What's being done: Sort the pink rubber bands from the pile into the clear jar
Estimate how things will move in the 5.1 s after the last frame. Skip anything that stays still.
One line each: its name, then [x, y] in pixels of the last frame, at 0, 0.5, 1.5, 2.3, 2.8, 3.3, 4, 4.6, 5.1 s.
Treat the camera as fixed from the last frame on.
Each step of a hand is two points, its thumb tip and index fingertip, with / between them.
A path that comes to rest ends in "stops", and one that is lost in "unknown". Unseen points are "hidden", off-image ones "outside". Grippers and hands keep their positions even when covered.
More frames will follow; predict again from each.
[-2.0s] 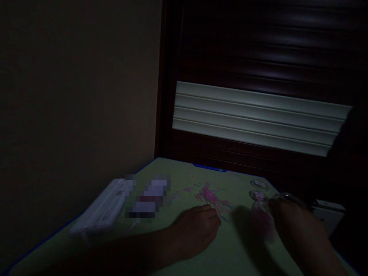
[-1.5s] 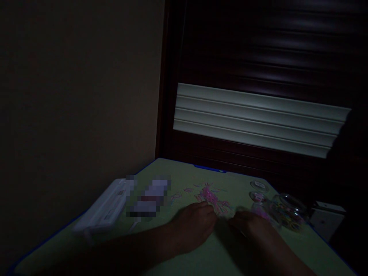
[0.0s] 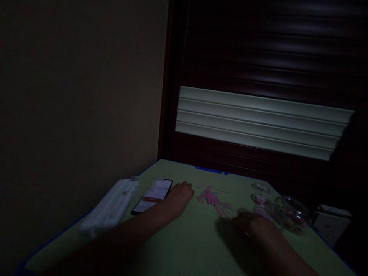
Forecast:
left hand: [187, 195]/[190, 199] [187, 195]/[192, 198] [211, 215]/[213, 219] [216, 223]/[220, 228] [217, 227]/[221, 230] [218, 226]/[220, 232] stops

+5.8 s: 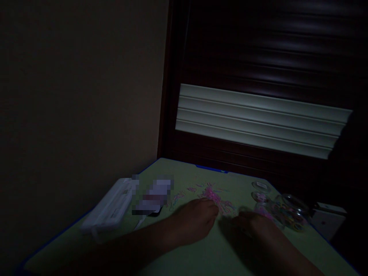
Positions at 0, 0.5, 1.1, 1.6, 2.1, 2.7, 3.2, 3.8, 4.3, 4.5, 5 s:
left hand: [213, 216]/[215, 221] [190, 194]/[191, 186] [185, 194]/[187, 196] [184, 194]/[188, 197] [186, 193]/[191, 197] [214, 222]/[216, 224] [220, 223]/[221, 225] [220, 228]/[224, 230] stops
right hand: [239, 228]/[235, 238] [236, 228]/[235, 240] [237, 230]/[236, 242] [235, 230]/[236, 242] [236, 229]/[235, 242] [242, 227]/[238, 234] [241, 221]/[239, 231] [234, 226]/[231, 235] [235, 228]/[228, 233] [237, 227]/[231, 231] [244, 222]/[238, 228]

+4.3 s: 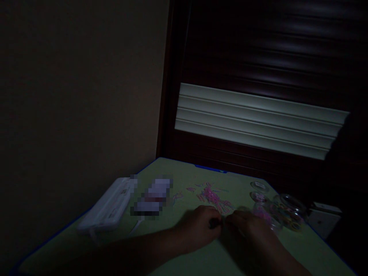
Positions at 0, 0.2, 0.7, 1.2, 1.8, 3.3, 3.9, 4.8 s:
left hand: [218, 230]/[223, 230] [219, 229]/[223, 231] [221, 228]/[223, 230] [219, 228]/[222, 230] [219, 227]/[221, 230] [217, 227]/[221, 229] [213, 221]/[215, 226] [182, 190]/[184, 194]
right hand: [234, 228]/[227, 233] [236, 227]/[229, 231] [242, 222]/[237, 228] [261, 208]/[258, 212] [284, 211]/[278, 217] [239, 228]/[238, 239] [237, 230]/[236, 240] [233, 229]/[234, 243]

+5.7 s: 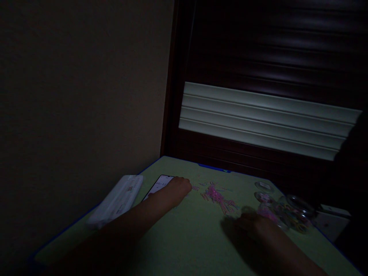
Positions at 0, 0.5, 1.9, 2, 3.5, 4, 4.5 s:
left hand: [188, 194]/[187, 196] [188, 194]/[187, 196] [222, 223]/[223, 224] [222, 223]/[223, 224] [223, 227]/[224, 228] stops
right hand: [236, 228]/[238, 242] [237, 229]/[239, 243] [243, 222]/[236, 225] [241, 224]/[235, 228] [254, 224]/[243, 227] [289, 212]/[281, 215] [285, 213]/[277, 217]

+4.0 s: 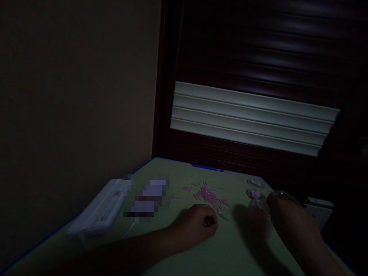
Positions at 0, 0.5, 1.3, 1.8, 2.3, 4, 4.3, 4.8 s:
pink rubber band: hidden hidden hidden hidden hidden hidden [208, 200] [212, 207]
left hand: [214, 227]/[216, 229] [214, 227]/[216, 229] [214, 227]/[216, 229] [214, 227]/[216, 228] [186, 195]/[187, 200] [190, 200]/[194, 204] [208, 206]/[208, 208] unknown
right hand: [277, 208]/[271, 211] [274, 209]/[267, 213] [270, 207]/[262, 208] [241, 218]/[237, 224] [233, 226]/[232, 236] [232, 227]/[230, 234] [235, 227]/[233, 236] [235, 225]/[230, 230]

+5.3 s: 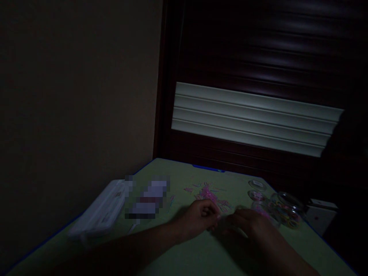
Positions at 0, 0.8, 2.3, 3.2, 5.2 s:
left hand: [224, 218]/[219, 218] [227, 222]/[220, 222] [226, 223]/[219, 223] [221, 226]/[219, 227] [173, 200]/[176, 201]
right hand: [230, 230]/[224, 231] [237, 226]/[230, 230] [278, 212]/[271, 215] [240, 224]/[234, 232] [232, 227]/[233, 241]

